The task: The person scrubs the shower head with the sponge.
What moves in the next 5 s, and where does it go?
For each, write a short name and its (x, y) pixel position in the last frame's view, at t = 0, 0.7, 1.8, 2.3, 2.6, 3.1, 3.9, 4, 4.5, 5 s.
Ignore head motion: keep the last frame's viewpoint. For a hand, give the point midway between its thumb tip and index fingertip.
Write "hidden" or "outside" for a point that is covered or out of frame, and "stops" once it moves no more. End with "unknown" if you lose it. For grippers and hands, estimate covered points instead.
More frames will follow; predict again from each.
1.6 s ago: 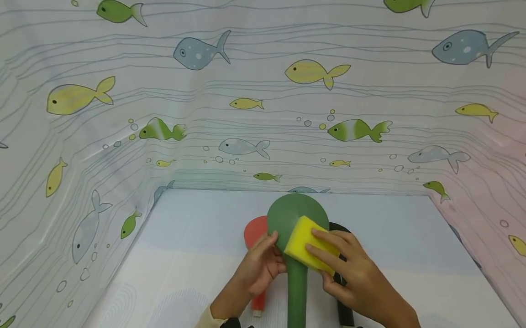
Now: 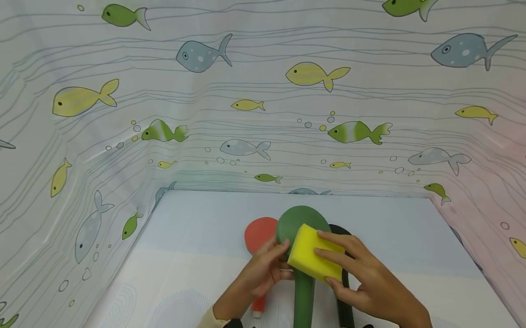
green shower head: (298, 224) (302, 233) (286, 238) (288, 242) (291, 244) (283, 245) (275, 235) (273, 235) (256, 235) (218, 239)
yellow sponge: (316, 253) (306, 263) hidden (338, 267) (326, 237) (309, 246) (304, 312) (304, 321) (327, 316) (327, 312)
left hand: (288, 238) (285, 235) (261, 220) (265, 225) (269, 229) (264, 227) (251, 217) (249, 215) (234, 215) (198, 227)
right hand: (318, 268) (304, 275) outside (339, 274) (326, 241) (304, 253) unknown

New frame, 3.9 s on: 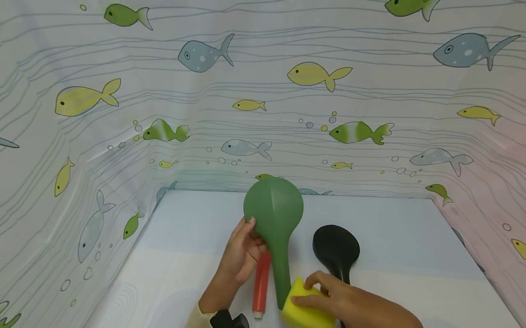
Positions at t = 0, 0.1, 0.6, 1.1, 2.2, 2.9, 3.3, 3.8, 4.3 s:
green shower head: (277, 232) (275, 232) (258, 233) (220, 238) (191, 253) stops
yellow sponge: (308, 308) (308, 317) (331, 312) (330, 308) (328, 304) stops
left hand: (253, 215) (251, 213) (236, 213) (200, 225) (172, 243) (174, 243) (173, 242) (173, 243) (172, 233)

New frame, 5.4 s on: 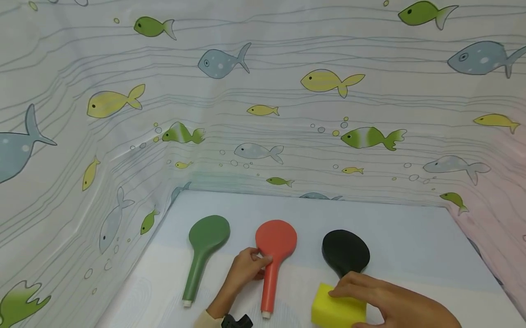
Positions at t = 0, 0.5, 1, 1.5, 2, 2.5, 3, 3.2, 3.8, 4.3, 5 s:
red shower head: (275, 256) (274, 255) (280, 248) (301, 238) (313, 219) (308, 246) (318, 252) (317, 251) (303, 273) (315, 261) (322, 263)
yellow sponge: (338, 308) (338, 306) (340, 296) (342, 247) (321, 255) (335, 243) (377, 222) (401, 222) (320, 251) (328, 243) (397, 225)
left hand: (260, 256) (266, 258) (272, 249) (291, 241) (298, 250) (299, 254) (303, 261) (302, 260) (307, 258) (308, 264) (308, 269)
right hand: (336, 317) (338, 316) (337, 300) (342, 263) (317, 273) (333, 257) (373, 231) (394, 231) (319, 266) (325, 257) (391, 231)

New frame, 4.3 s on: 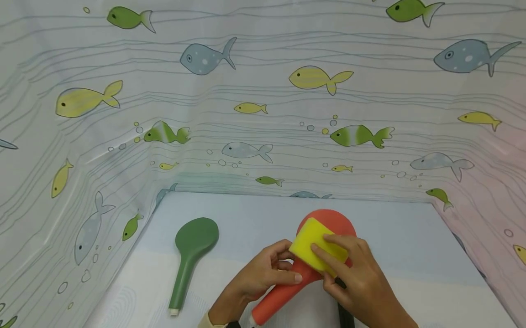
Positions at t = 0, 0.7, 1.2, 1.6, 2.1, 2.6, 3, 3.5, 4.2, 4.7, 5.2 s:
red shower head: (306, 270) (313, 270) (311, 270) (291, 293) (314, 272) (314, 265) (309, 258) (317, 239) (312, 268) stops
yellow sponge: (319, 247) (387, 225) (334, 243) (307, 253) (339, 238) (386, 230) (351, 241) (307, 265) (336, 244) (392, 226) (350, 249)
left hand: (298, 267) (298, 272) (301, 269) (305, 270) (307, 280) (308, 275) (304, 268) (303, 264) (309, 277) (309, 276) (306, 274)
right hand: (316, 262) (381, 231) (329, 255) (303, 270) (335, 247) (379, 235) (346, 250) (305, 286) (334, 256) (381, 238) (348, 264)

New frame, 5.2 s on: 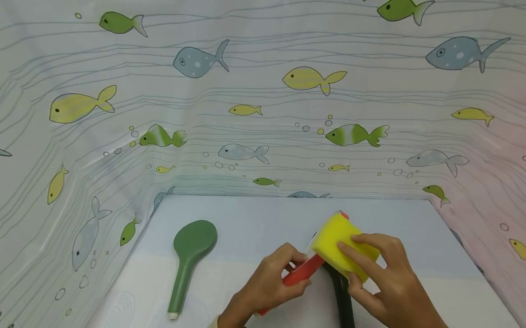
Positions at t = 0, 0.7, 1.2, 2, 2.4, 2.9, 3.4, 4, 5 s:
red shower head: (309, 266) (321, 267) (313, 259) (318, 264) (316, 258) (308, 252) (301, 242) (295, 236) (297, 259)
yellow sponge: (345, 248) (372, 238) (386, 228) (379, 227) (376, 227) (370, 230) (346, 237) (289, 293) (320, 250)
left hand: (303, 274) (306, 284) (294, 279) (295, 268) (293, 261) (290, 253) (286, 244) (279, 241) (296, 253)
right hand: (343, 263) (374, 247) (386, 231) (387, 230) (381, 231) (374, 239) (349, 252) (287, 314) (323, 265)

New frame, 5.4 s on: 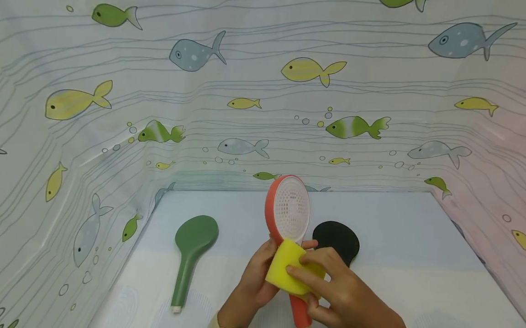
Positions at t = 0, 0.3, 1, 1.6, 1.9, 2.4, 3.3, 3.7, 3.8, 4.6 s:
red shower head: (289, 231) (287, 239) (304, 257) (311, 267) (310, 265) (302, 256) (298, 249) (309, 264) (313, 269) (317, 274)
yellow sponge: (294, 270) (301, 307) (368, 226) (352, 223) (347, 223) (333, 234) (321, 318) (354, 232) (353, 230) (333, 234)
left hand: (284, 232) (272, 226) (283, 234) (291, 244) (290, 242) (282, 236) (275, 229) (288, 239) (293, 243) (297, 241)
right hand: (294, 286) outside (371, 238) (344, 236) (340, 237) (328, 248) outside (351, 250) (350, 243) (329, 246)

